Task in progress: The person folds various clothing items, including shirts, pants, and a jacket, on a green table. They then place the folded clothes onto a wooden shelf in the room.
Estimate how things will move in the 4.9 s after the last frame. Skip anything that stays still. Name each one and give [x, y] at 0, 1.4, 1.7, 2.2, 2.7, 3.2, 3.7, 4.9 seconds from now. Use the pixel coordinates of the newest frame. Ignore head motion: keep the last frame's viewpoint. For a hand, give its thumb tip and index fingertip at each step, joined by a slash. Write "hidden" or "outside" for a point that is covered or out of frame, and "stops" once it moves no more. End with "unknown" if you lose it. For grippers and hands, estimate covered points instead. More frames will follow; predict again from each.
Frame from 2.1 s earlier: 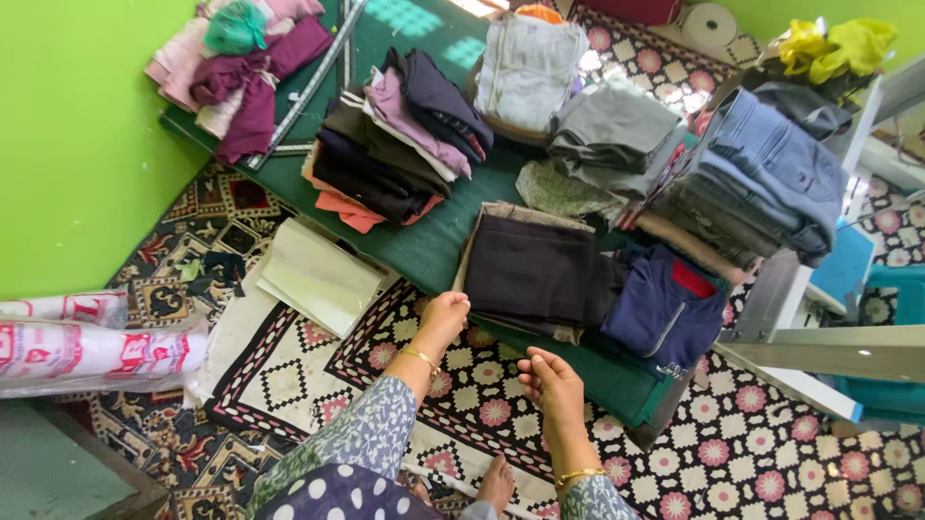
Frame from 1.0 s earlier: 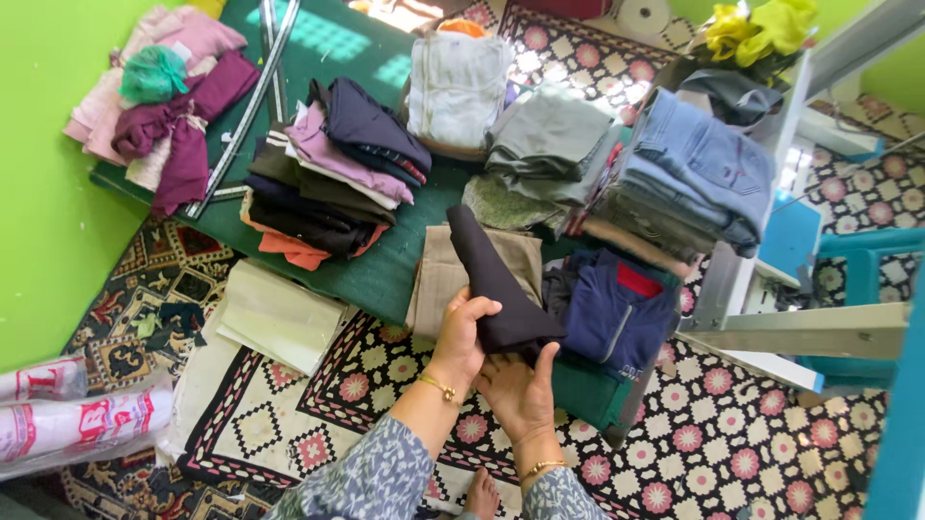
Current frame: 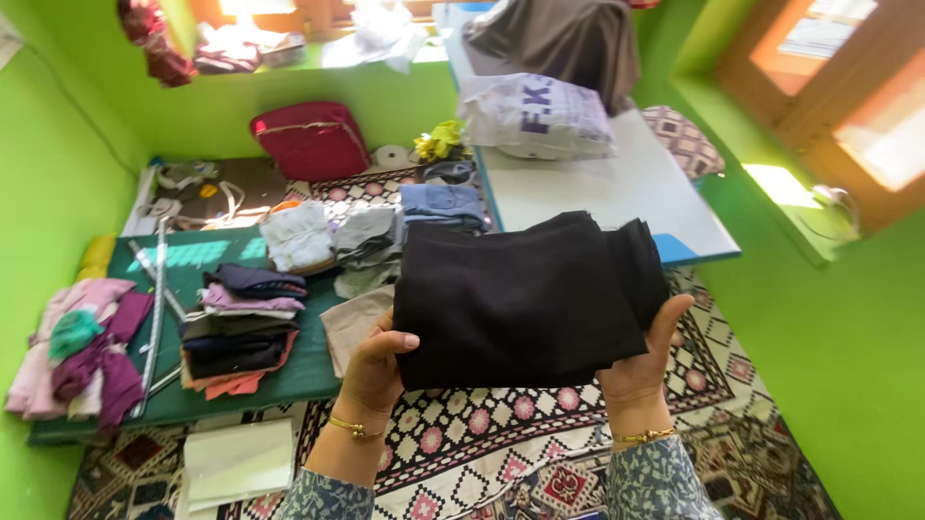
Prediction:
folded black garment: [520, 303] outside hidden hidden hidden hidden hidden hidden
left hand: [410, 339]/[434, 298] outside unknown
right hand: [687, 300]/[630, 252] outside unknown

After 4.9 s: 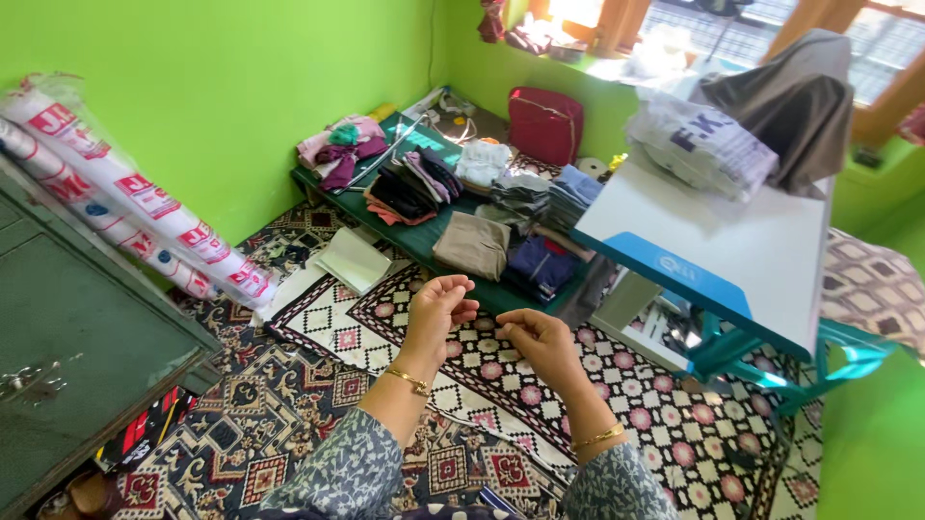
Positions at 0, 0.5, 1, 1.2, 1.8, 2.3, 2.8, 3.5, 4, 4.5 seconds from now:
folded khaki trousers: [471, 244] [471, 244] [471, 244] [471, 244] [496, 222] [472, 197] [482, 111] [497, 172] [525, 315] outside
left hand: [458, 287]/[465, 281] [408, 186]/[413, 183] [405, 177]/[412, 180] [409, 189]/[416, 192] [413, 213]/[418, 215] [397, 161]/[425, 182] [413, 77]/[428, 85] [446, 90]/[465, 100] [503, 197]/[531, 210] outside
right hand: [509, 325]/[501, 319] [475, 210]/[471, 210] [465, 223]/[462, 232] [467, 225]/[466, 241] [484, 213]/[482, 222] [470, 169]/[469, 172] [476, 95]/[480, 91] [525, 105]/[554, 108] [464, 305]/[557, 341] outside

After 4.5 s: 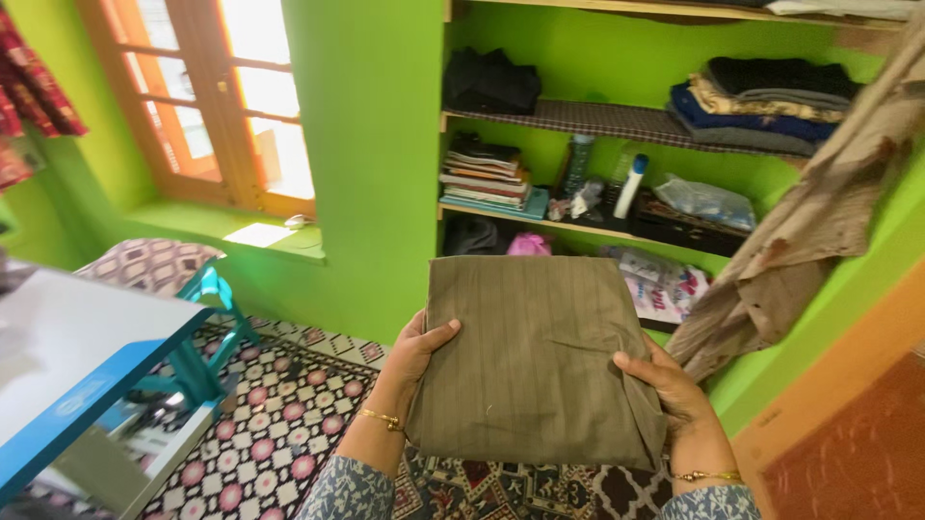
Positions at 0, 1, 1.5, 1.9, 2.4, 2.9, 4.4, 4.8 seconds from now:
folded khaki trousers: [535, 358] [783, 128] [844, 31] [814, 44] [759, 72] [752, 77] hidden hidden
left hand: [455, 323]/[455, 302] [704, 119]/[715, 96] [765, 45]/[773, 18] [737, 48]/[739, 20] [709, 49]/[686, 53] [702, 53]/[683, 65] [607, 130]/[621, 140] [548, 180]/[568, 191]
right hand: [617, 356]/[611, 328] [826, 122]/[862, 98] [881, 29]/[892, 16] [850, 48]/[855, 42] [802, 66]/[833, 60] [767, 67]/[771, 52] [632, 145]/[617, 128] [574, 190]/[558, 173]

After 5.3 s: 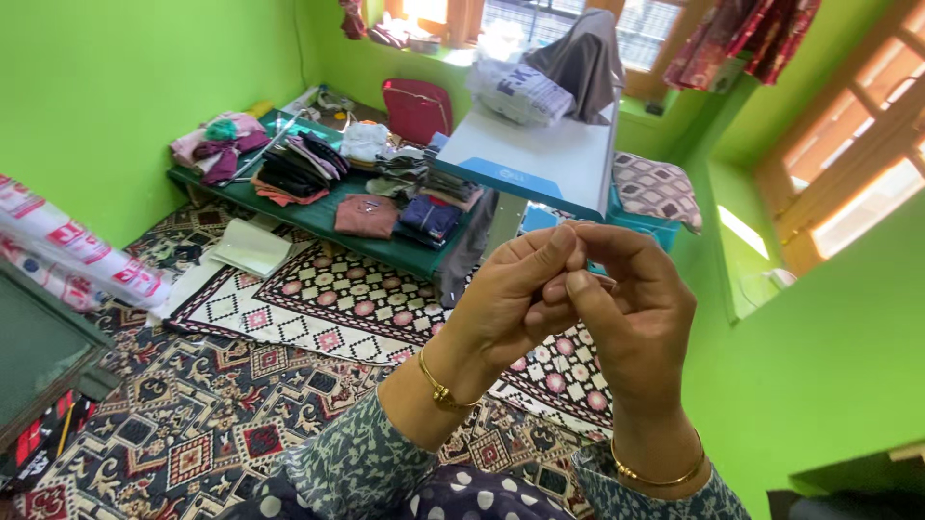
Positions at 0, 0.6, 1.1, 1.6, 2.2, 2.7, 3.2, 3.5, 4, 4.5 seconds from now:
brown zip-up sweater: [366, 215] [366, 215] [366, 215] [366, 215] [366, 215] [381, 200] [370, 204] [347, 186] [329, 107] [379, 97]
left hand: [551, 226]/[566, 265] [469, 104]/[486, 130] [290, 29]/[309, 49] [285, 27]/[299, 53] [337, 160]/[342, 165] [351, 207]/[337, 209] [344, 209]/[344, 218] [322, 202]/[327, 209] [281, 105]/[303, 115] [324, 57]/[346, 65]
right hand: [578, 273]/[582, 233] [495, 135]/[488, 109] [319, 57]/[310, 33] [299, 40]/[291, 32] [382, 151]/[382, 157] [399, 207]/[414, 222] [375, 194]/[380, 207] [349, 166]/[352, 172] [337, 96]/[344, 100] [422, 100]/[426, 100]

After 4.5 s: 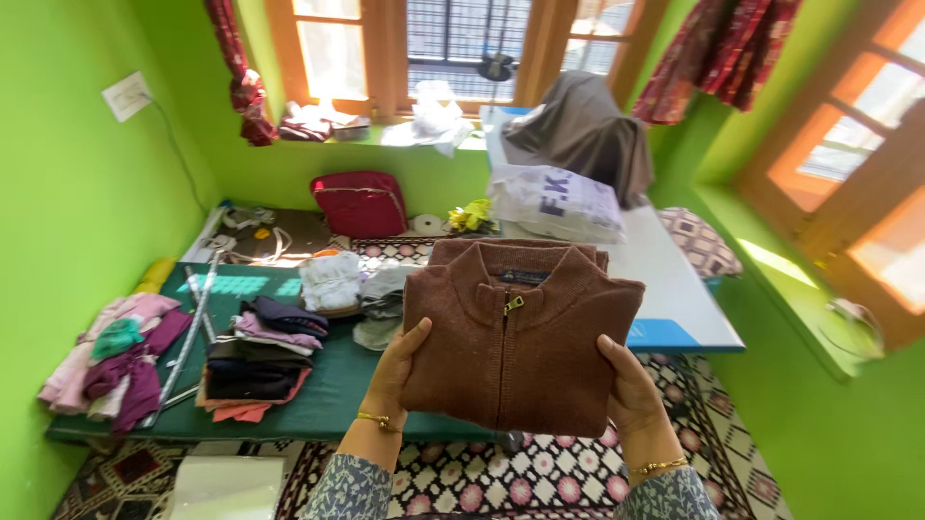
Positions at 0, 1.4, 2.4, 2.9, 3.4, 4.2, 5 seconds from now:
left hand: [425, 321]/[442, 308] outside unknown

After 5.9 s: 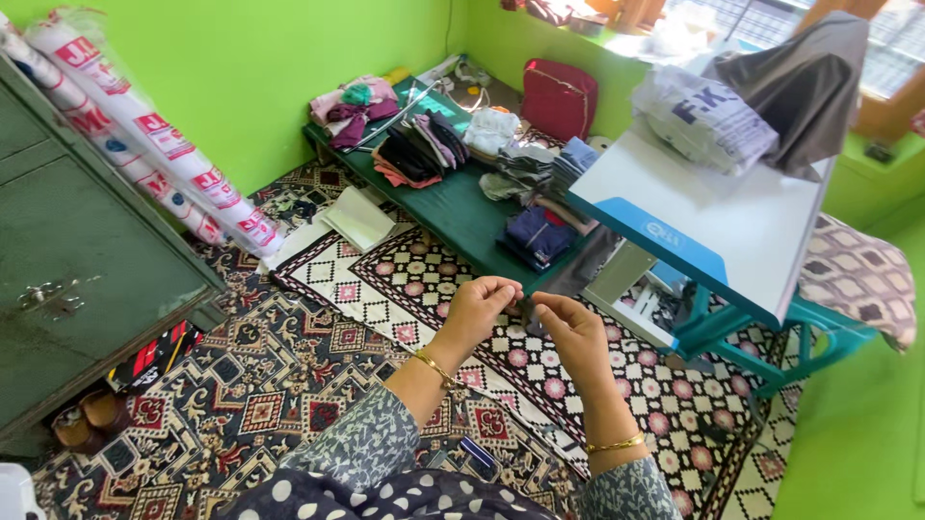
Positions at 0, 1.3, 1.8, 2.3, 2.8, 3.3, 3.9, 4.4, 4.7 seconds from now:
navy zip jacket with red collar: [539, 234] [539, 234] [539, 234] [516, 214] [495, 175] [492, 119] [562, 190] [572, 406] outside
left hand: [512, 286]/[521, 287] [467, 152]/[473, 157] [478, 204]/[480, 209] [485, 200]/[481, 203] [465, 149]/[474, 166] [475, 79]/[484, 90] [551, 104]/[564, 118] [586, 283]/[605, 311] [723, 386]/[747, 424]
right hand: [539, 310]/[535, 299] [517, 205]/[516, 209] [514, 231]/[523, 244] [516, 213]/[517, 231] [501, 158]/[507, 163] [493, 100]/[506, 102] [558, 164]/[574, 176] [532, 420]/[557, 424] outside

